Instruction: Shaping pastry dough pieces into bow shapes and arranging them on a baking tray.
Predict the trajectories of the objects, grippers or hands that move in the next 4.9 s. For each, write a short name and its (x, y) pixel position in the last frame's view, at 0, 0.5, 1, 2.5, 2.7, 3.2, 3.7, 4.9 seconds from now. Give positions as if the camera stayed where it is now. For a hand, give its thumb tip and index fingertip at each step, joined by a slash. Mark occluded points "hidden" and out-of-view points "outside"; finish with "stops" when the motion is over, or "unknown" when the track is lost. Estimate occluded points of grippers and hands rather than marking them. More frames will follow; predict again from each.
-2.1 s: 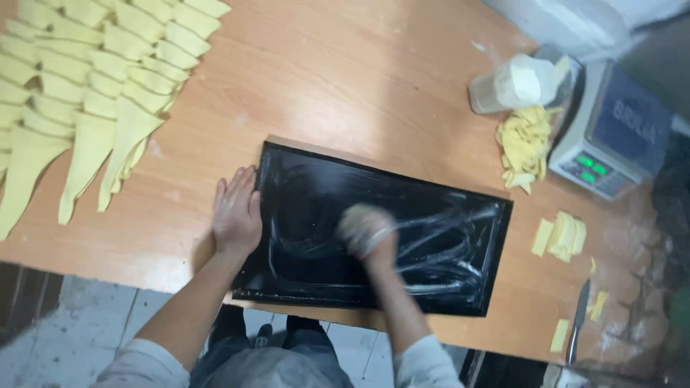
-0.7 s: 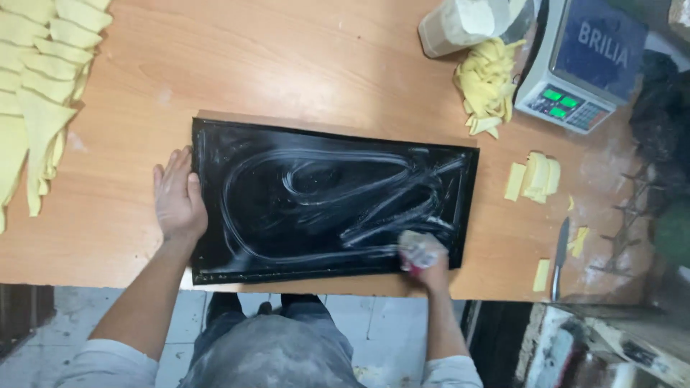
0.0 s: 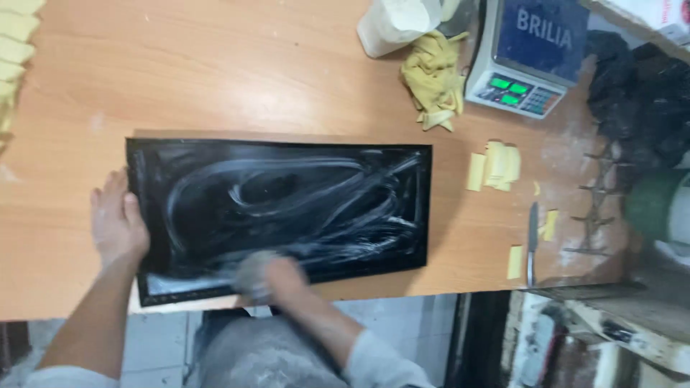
black baking tray: (282, 216) (273, 216) (265, 237) (347, 244) stops
crumpled red and white grease wrapper: (254, 276) (419, 170) (255, 177) (298, 55) stops
small yellow dough piece: (475, 171) (475, 171) (475, 171) (477, 250) (464, 245) (439, 238) (437, 182) (439, 185)
left hand: (133, 196)/(128, 173) (125, 200)/(112, 171) (118, 205)/(105, 178) (464, 264)/(478, 251) (450, 253)/(448, 242) (420, 232)/(420, 228) (427, 184)/(417, 177) (471, 239)/(475, 214)
right hand: (261, 281)/(264, 279) (409, 173)/(408, 174) (251, 171)/(247, 174) (466, 248)/(461, 239) (456, 246)/(457, 234) (443, 245)/(447, 231) (440, 183)/(445, 176) (483, 183)/(474, 172)

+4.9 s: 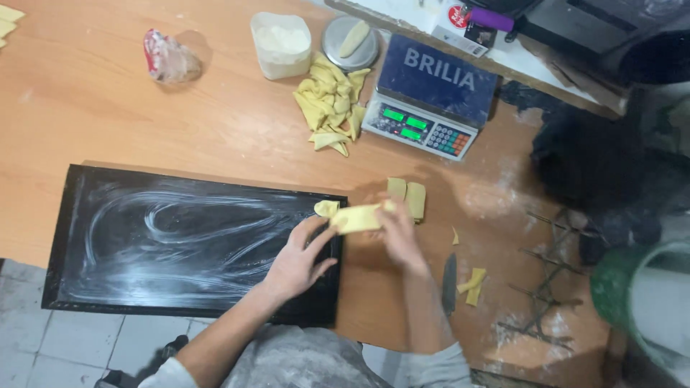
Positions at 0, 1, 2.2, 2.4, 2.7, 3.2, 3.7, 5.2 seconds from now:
small yellow dough piece: (358, 219) (314, 256) (337, 224) stops
small yellow dough piece: hidden hidden (408, 193) (404, 193) (356, 251) (310, 267) (329, 266) (335, 249)
left hand: (329, 259)/(329, 227) (306, 251)/(313, 255) (311, 234)/(311, 223) (312, 244)/(312, 231) (346, 266)/(350, 247) (315, 260)/(314, 259) (319, 261)/(319, 251) (334, 276)/(332, 267)
right hand: (381, 210)/(379, 198) (315, 266)/(323, 249) (404, 211)/(413, 200) (406, 187)/(411, 189) (368, 246)/(362, 236) (326, 270)/(322, 258) (333, 271)/(336, 260) (417, 318)/(430, 311)

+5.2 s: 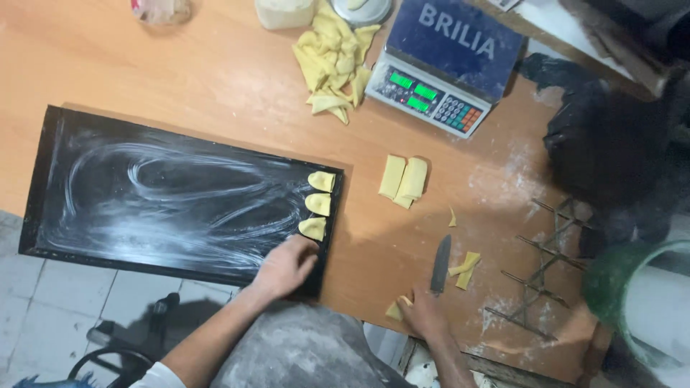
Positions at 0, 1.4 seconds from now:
small yellow dough piece: (398, 308) (305, 271)
left hand: (312, 255)/(312, 246) (296, 261)/(300, 258)
right hand: (396, 301)/(410, 294) (308, 280)/(313, 266)

